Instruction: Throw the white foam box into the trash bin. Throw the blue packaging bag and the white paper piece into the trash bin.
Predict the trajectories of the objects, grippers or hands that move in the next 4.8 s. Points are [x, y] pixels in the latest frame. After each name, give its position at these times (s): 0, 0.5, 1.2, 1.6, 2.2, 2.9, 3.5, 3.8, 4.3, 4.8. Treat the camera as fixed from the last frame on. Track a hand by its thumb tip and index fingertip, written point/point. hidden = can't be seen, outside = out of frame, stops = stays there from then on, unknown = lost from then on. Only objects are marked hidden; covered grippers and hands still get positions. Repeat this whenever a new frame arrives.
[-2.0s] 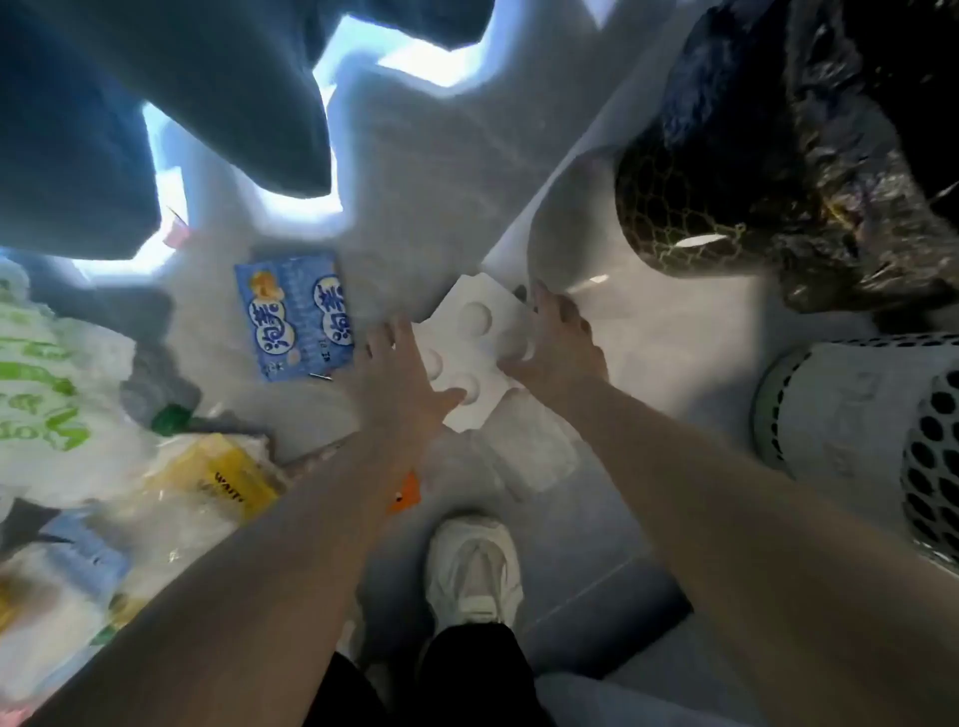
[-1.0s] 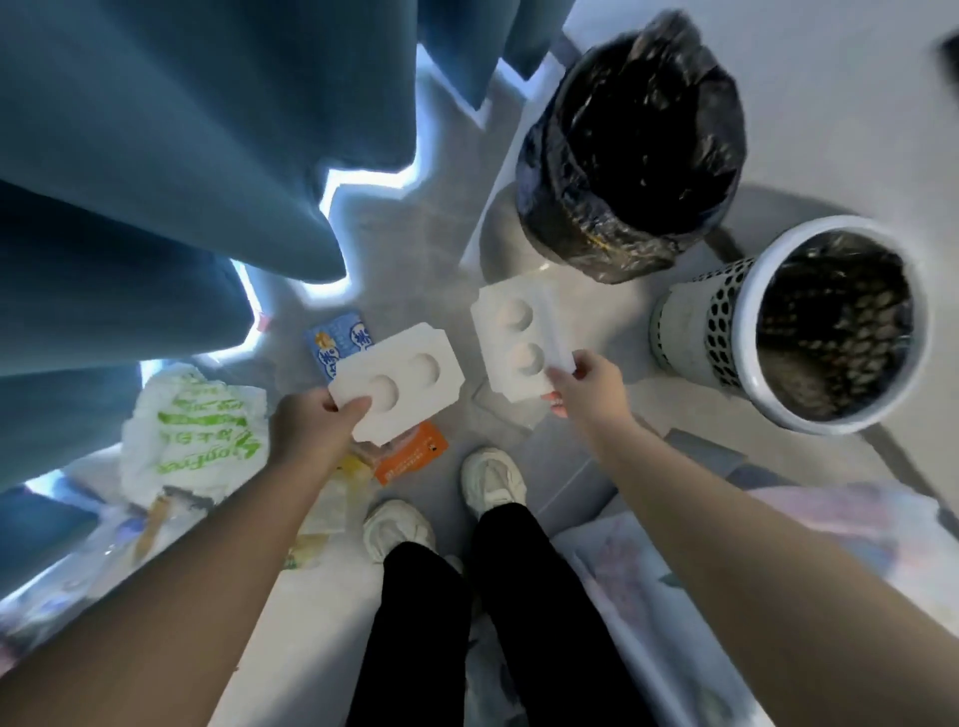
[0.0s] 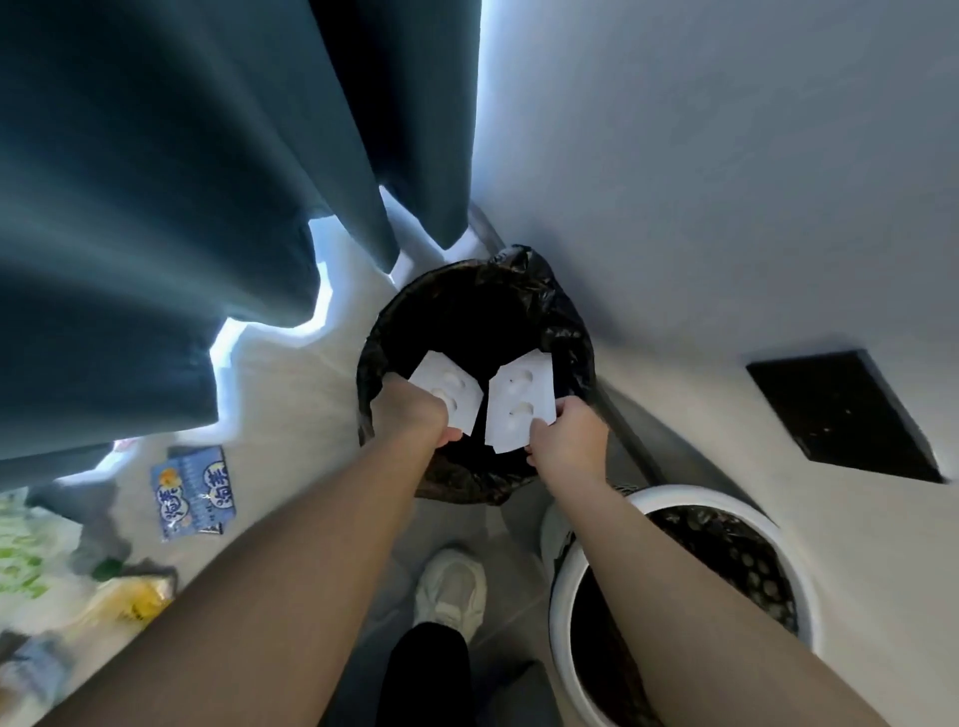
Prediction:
white foam tray: [520, 399] [474, 366] [474, 366] [474, 366] [474, 366] [474, 366] [474, 366] [474, 366] hidden hidden
blue snack bag: [193, 492] [193, 492] [193, 492] [193, 492] [206, 482] [206, 512] [467, 373] [462, 388] stops
white translucent paper piece: [313, 591] [313, 591] [313, 591] [313, 591] [346, 565] [319, 557] [530, 466] [491, 424] [451, 368] [451, 368]
left hand: [417, 399]/[404, 385] [440, 415]/[419, 350] [149, 702]/[142, 601] [152, 639]/[154, 559] [214, 511]/[158, 488] [156, 545]/[163, 544] [438, 391]/[427, 391] [350, 435]/[348, 376] [213, 493]/[208, 422] [131, 564]/[107, 514]
right hand: [544, 421]/[541, 420] [503, 403]/[519, 386] [323, 677]/[339, 586] [298, 610]/[319, 541] [353, 589]/[363, 529] [306, 547]/[318, 578] [564, 449]/[556, 464] [511, 421]/[510, 432] [417, 416]/[455, 365] [183, 530]/[169, 473]

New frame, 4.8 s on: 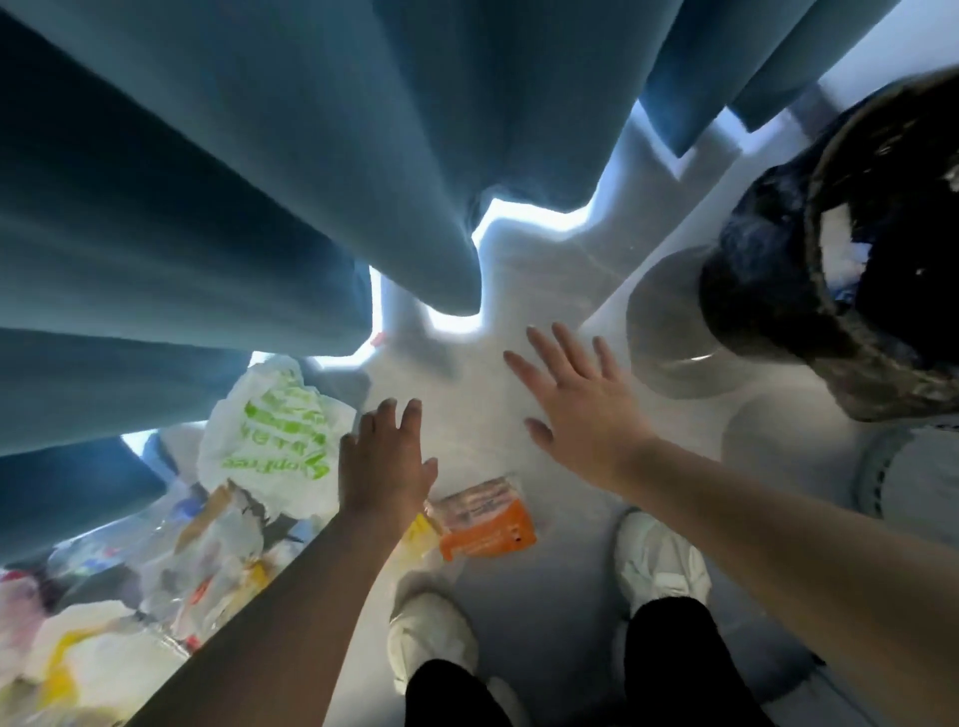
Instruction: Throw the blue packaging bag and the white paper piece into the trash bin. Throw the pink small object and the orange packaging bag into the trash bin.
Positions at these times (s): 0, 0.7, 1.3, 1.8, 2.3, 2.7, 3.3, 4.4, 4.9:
small pink scrap: [378, 339] [375, 326] [421, 405] hidden hidden hidden [520, 493] hidden hidden
orange snack packet: [482, 519] [482, 519] [482, 519] [482, 519] [482, 519] [477, 530] [507, 511] outside outside
white plastic bag with green print: [276, 436] [276, 436] [276, 436] [261, 440] [262, 450] [276, 460] [295, 450] [953, 44] outside
left hand: [440, 448]/[413, 392] [401, 373]/[387, 336] [434, 465]/[433, 413] [342, 460]/[317, 413] [303, 473]/[300, 436] [326, 479]/[325, 443] [316, 502]/[322, 452] [842, 212]/[905, 128] outside
right hand: [522, 410]/[508, 342] [469, 413]/[453, 380] [469, 420]/[450, 397] [462, 433]/[443, 428] [467, 450]/[462, 447] [489, 529]/[469, 497] [527, 505]/[527, 501] [950, 265]/[956, 248] outside

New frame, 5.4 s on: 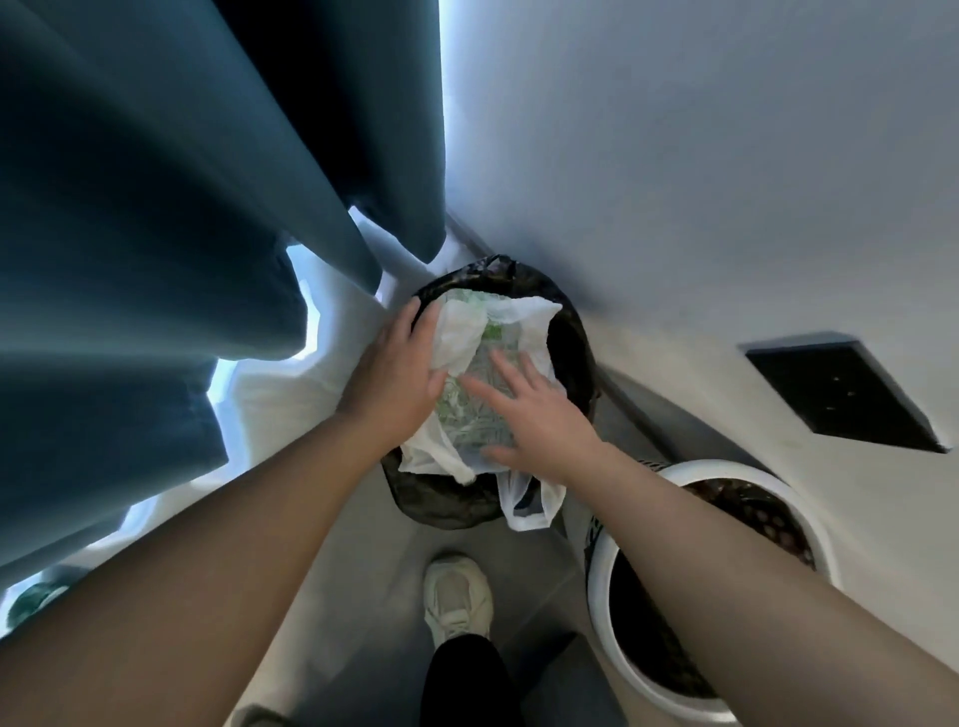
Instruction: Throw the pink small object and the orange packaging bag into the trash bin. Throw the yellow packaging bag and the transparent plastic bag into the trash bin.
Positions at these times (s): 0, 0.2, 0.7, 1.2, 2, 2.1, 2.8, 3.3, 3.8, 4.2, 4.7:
white plastic bag with green print: [482, 390] [466, 392] [467, 385] [475, 369] [475, 369] [475, 369] [475, 369] [475, 369] [475, 369] [475, 369] hidden
yellow pouch: [202, 672] [202, 672] [202, 672] [202, 672] [202, 672] [202, 672] [213, 677] [220, 673] [186, 651] [245, 631] [487, 413]
transparent plastic bag: [167, 709] [167, 709] [167, 709] [167, 709] [167, 709] [167, 709] [182, 722] [194, 712] outside outside [373, 524]
left hand: [445, 363]/[433, 293] [404, 389]/[398, 333] [399, 400]/[396, 338] [313, 485]/[281, 410] outside outside/[99, 724] [163, 706]/[150, 690] [161, 718]/[159, 691] outside outside [326, 521]/[305, 541]
right hand: [483, 447]/[462, 369] [452, 432]/[442, 375] [457, 429]/[449, 374] [381, 500]/[378, 414] [203, 700]/[166, 649] [202, 685]/[177, 631] [196, 645]/[186, 627] [199, 645]/[203, 636] [212, 649]/[206, 658] [312, 645]/[317, 666] [568, 479]/[580, 496]

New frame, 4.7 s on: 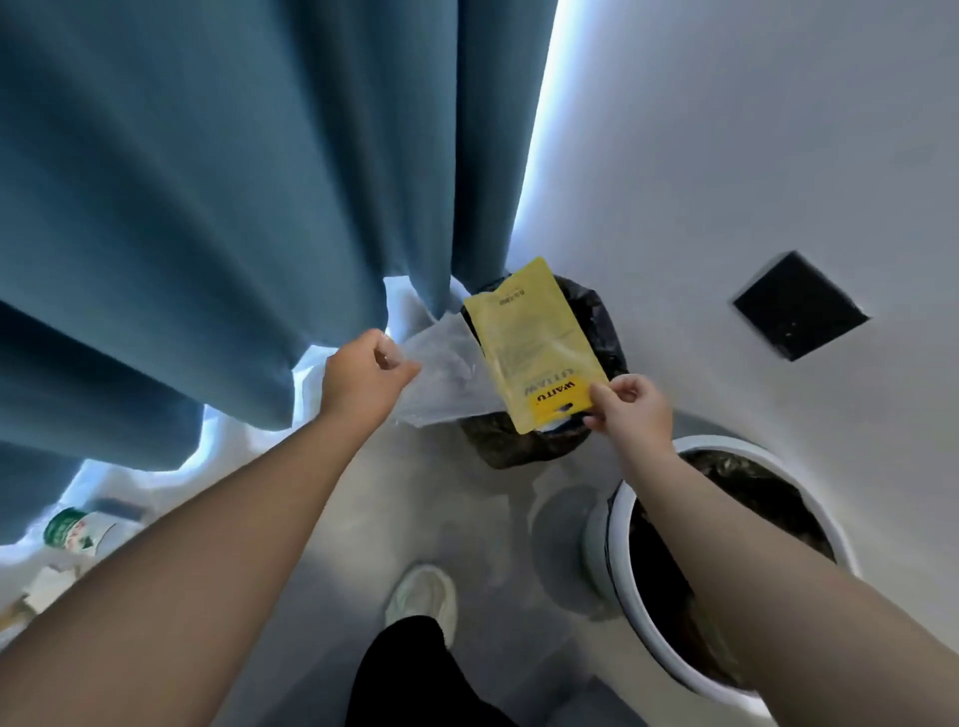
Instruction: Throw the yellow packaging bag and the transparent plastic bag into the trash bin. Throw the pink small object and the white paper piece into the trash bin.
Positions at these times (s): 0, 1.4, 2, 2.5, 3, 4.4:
yellow pouch: [535, 346] [535, 412] [535, 412] hidden hidden hidden
transparent plastic bag: [447, 372] [529, 357] [511, 375] [511, 375] hidden hidden
clear bag with pink label: [206, 616] [206, 616] [206, 616] [206, 616] [206, 616] [180, 642]
white paper packet: [91, 599] [91, 599] [91, 599] [91, 599] [91, 599] [138, 592]
left hand: [412, 364]/[398, 365] [518, 357]/[495, 339] [474, 395]/[467, 342] [131, 640]/[127, 586] [130, 672]/[108, 636] [119, 621]/[140, 603]
right hand: [595, 386]/[605, 393] [584, 399]/[598, 364] [541, 407]/[556, 364] [267, 531]/[266, 478] [231, 603]/[232, 554] [194, 612]/[187, 607]

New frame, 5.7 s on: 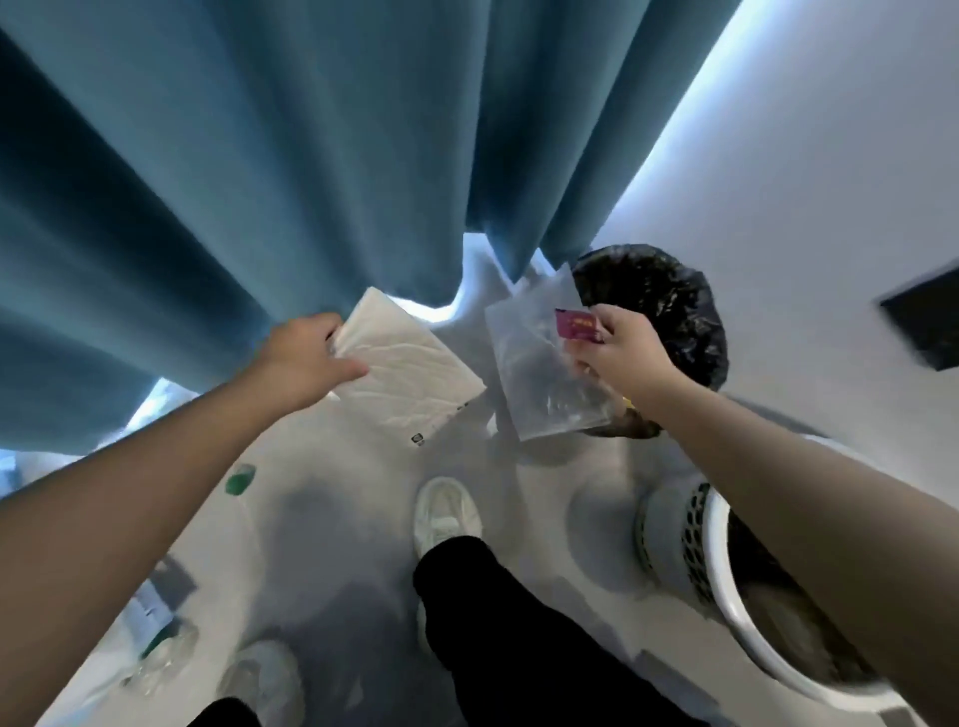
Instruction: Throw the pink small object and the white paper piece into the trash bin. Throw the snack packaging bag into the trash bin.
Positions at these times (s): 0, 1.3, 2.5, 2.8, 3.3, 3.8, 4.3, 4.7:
clear bag with pink label: [551, 357] [655, 388] hidden hidden hidden hidden hidden hidden
white paper packet: [405, 367] [610, 351] [579, 320] stops
clear snack pouch with brown top: [40, 578] [40, 578] [40, 578] [40, 578] [41, 564] outside outside outside
yellow panda snack wrapper: [43, 638] [43, 638] [43, 638] [43, 638] [43, 638] [34, 588] [54, 577] [79, 547]
clear zip bag with blue strip: [63, 648] [63, 648] [63, 648] [63, 648] [63, 648] [92, 639] [173, 597] [173, 597]
left hand: [367, 365]/[344, 355] [592, 329]/[589, 291] [123, 605]/[95, 554] [75, 656]/[36, 610] [61, 590]/[57, 563] outside outside outside
right hand: [572, 347]/[588, 353] [694, 380]/[722, 335] [220, 531]/[192, 476] [181, 563]/[159, 518] [158, 581]/[139, 541] [103, 606]/[86, 556] [127, 577]/[113, 562] [131, 541]/[131, 528]

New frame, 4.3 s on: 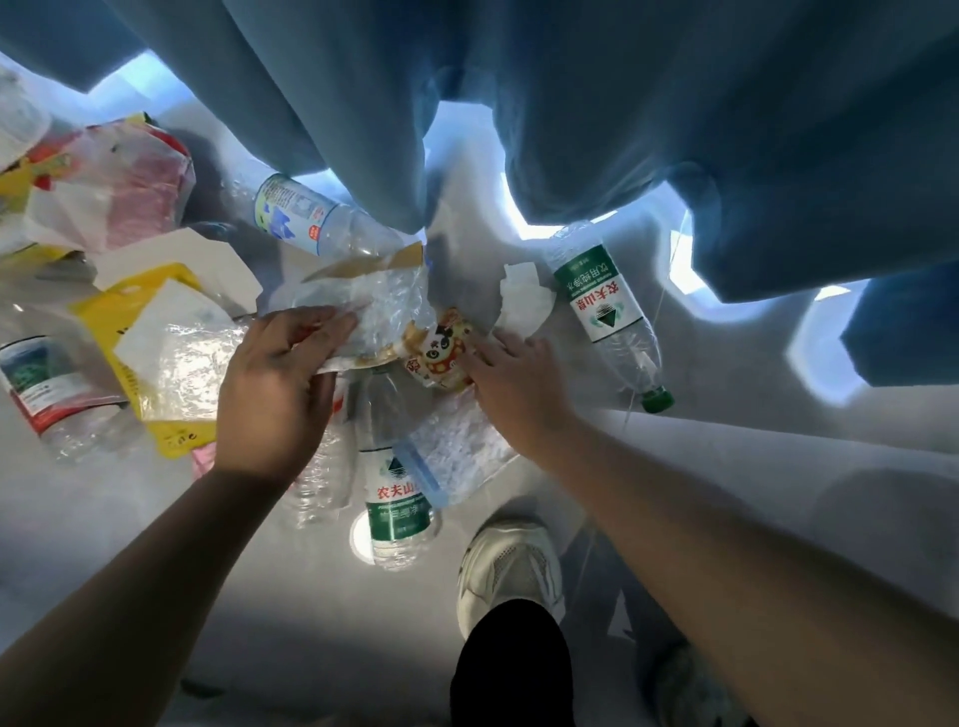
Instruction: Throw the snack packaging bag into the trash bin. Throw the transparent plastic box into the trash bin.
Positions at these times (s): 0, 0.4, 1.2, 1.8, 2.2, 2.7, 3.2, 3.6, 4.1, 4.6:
clear snack pouch with brown top: [367, 307] [389, 292] outside outside outside outside outside outside stops
yellow panda snack wrapper: [442, 349] [468, 327] outside outside outside outside hidden hidden hidden hidden
crumpled white paper scrap: [523, 300] [516, 294] outside outside outside outside outside outside hidden hidden
left hand: [323, 353]/[341, 310] [347, 335]/[364, 295] outside outside outside outside outside outside unknown
right hand: [482, 399]/[476, 369] [499, 359]/[497, 339] outside outside outside outside outside outside unknown

